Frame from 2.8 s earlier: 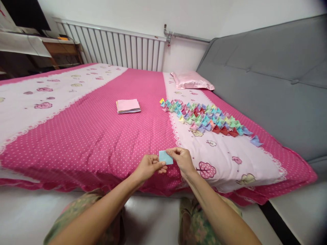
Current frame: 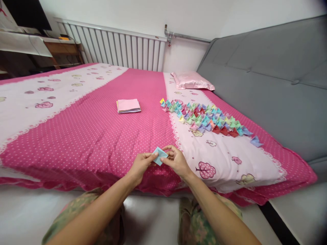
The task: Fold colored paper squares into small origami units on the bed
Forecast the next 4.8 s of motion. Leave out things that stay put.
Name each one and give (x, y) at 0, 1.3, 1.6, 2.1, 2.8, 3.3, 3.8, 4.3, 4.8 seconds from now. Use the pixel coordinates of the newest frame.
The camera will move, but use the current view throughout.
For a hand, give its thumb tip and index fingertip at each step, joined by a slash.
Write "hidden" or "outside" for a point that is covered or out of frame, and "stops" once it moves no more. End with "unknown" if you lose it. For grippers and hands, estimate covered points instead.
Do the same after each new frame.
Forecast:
light blue origami paper: (160, 156) (154, 159) (154, 159) (156, 162) (161, 158) (159, 158) (159, 162) (159, 160) (162, 164)
left hand: (159, 153)/(161, 161) (155, 152)/(155, 156) (155, 152)/(156, 156) (158, 154)/(158, 159) (162, 157)/(165, 154) (161, 155)/(164, 154) (161, 154)/(161, 160) stops
right hand: (161, 158)/(163, 150) (160, 163)/(156, 157) (159, 162)/(154, 158) (157, 161)/(157, 160) (163, 154)/(161, 155) (163, 155)/(160, 149) (162, 155)/(159, 152) (162, 155)/(162, 152) (164, 156)/(168, 160)

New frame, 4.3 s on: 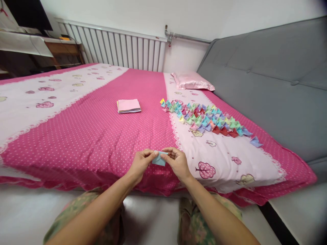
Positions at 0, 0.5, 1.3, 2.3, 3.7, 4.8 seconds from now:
light blue origami paper: (159, 159) (162, 164) (162, 151) (160, 152) (164, 160) (160, 152)
left hand: (159, 152)/(159, 159) (162, 157)/(160, 160) (160, 157)/(159, 157) (162, 158)/(163, 158) (164, 161)/(163, 166) (159, 152)/(159, 158)
right hand: (162, 155)/(162, 151) (164, 156)/(168, 160) (163, 155)/(164, 158) (162, 157)/(161, 146) (164, 154)/(165, 157) (161, 157)/(163, 157)

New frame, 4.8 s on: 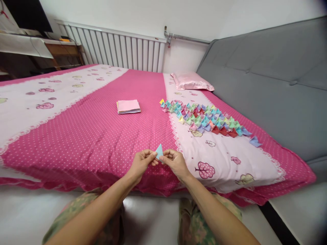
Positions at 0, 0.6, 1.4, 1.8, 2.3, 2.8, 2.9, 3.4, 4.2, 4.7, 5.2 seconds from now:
light blue origami paper: (159, 152) (160, 154) (159, 157) (161, 158) (162, 160) (158, 157) (157, 156) (157, 154) (160, 156) (160, 155) (158, 159)
left hand: (159, 153)/(158, 159) (158, 152)/(161, 157) (159, 154)/(161, 158) (160, 155)/(162, 160) (162, 159)/(167, 155) (160, 158)/(163, 155) (157, 158)/(160, 153) (163, 159)/(162, 155) (164, 161)/(165, 161) (161, 159)/(160, 154) (159, 156)/(159, 154)
right hand: (161, 157)/(162, 157) (163, 154)/(161, 154) (162, 156)/(160, 156) (161, 159)/(159, 154) (163, 158)/(159, 156) (165, 159)/(157, 152) (164, 159)/(157, 151) (163, 155)/(162, 147) (163, 155)/(162, 154) (164, 155)/(162, 153) (160, 157)/(159, 154)

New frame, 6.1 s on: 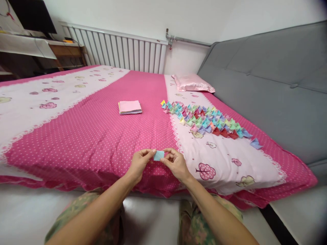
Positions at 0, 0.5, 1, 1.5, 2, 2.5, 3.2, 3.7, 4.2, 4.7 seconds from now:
left hand: (156, 150)/(157, 156) (155, 153)/(156, 155) (157, 156)/(157, 157) (156, 156)/(157, 157) (156, 157)/(157, 156) (158, 158)/(160, 156) (159, 159)/(161, 157) (154, 155)/(156, 153) (150, 155)/(154, 155) (152, 158)/(156, 160)
right hand: (162, 159)/(163, 152) (161, 159)/(160, 157) (160, 160)/(160, 159) (160, 159)/(159, 160) (160, 159)/(157, 156) (161, 158)/(159, 154) (162, 158)/(161, 154) (166, 155)/(163, 152) (169, 156)/(164, 156) (166, 161)/(160, 158)

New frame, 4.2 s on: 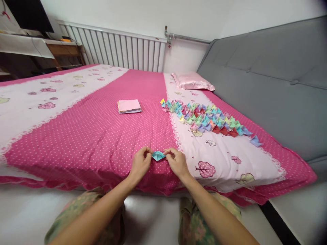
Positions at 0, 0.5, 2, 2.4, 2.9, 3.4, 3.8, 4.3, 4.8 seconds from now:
left hand: (150, 153)/(153, 154) (151, 157)/(156, 158) (154, 162)/(155, 160) (154, 162)/(156, 161) (155, 162)/(155, 162) (155, 160)/(156, 161) (156, 158)/(159, 156) (157, 157)/(159, 157) (157, 155)/(157, 157)
right hand: (168, 155)/(164, 155) (165, 160)/(159, 157) (158, 157)/(156, 156) (162, 159)/(159, 158) (160, 156)/(158, 157) (161, 161)/(157, 159) (164, 163)/(158, 157) (167, 162)/(160, 158) (165, 161)/(161, 159)

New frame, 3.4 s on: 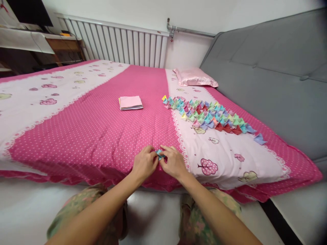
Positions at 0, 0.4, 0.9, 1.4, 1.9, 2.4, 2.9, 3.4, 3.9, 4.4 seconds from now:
light blue origami paper: (160, 154) (161, 155) (163, 154) (162, 154) (161, 153) (160, 150) (175, 127) (173, 111) (173, 110) (171, 112)
left hand: (157, 157)/(157, 157) (158, 155)/(161, 152) (159, 153)/(160, 154) (159, 151)/(159, 154) (158, 152)/(158, 155) (158, 151)/(156, 143) (111, 132)/(105, 128) (106, 130)/(100, 126) stops
right hand: (163, 158)/(159, 156) (166, 160)/(159, 154) (169, 159)/(161, 154) (167, 158)/(163, 156) (167, 157)/(162, 156) (167, 153)/(163, 153) (180, 132)/(176, 133) (173, 113)/(175, 112) (173, 112)/(175, 111) (142, 106)/(142, 102)

